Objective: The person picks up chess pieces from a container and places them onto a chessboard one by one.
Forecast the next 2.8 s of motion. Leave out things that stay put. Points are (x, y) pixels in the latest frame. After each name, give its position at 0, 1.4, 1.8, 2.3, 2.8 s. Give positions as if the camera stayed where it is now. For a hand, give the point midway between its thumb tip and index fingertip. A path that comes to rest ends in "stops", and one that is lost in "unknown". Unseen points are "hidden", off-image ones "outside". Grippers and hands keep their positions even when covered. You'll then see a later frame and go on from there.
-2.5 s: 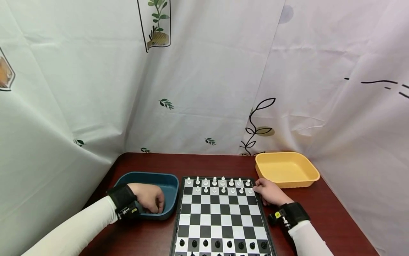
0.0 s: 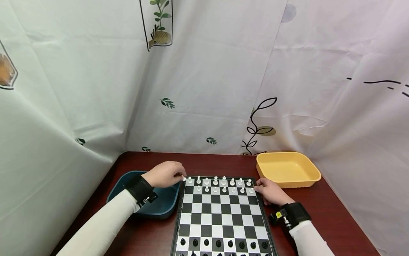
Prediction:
white chess pawn: (184, 178) (190, 188) (189, 188) (189, 188) hidden
left hand: (184, 179) (188, 189) stops

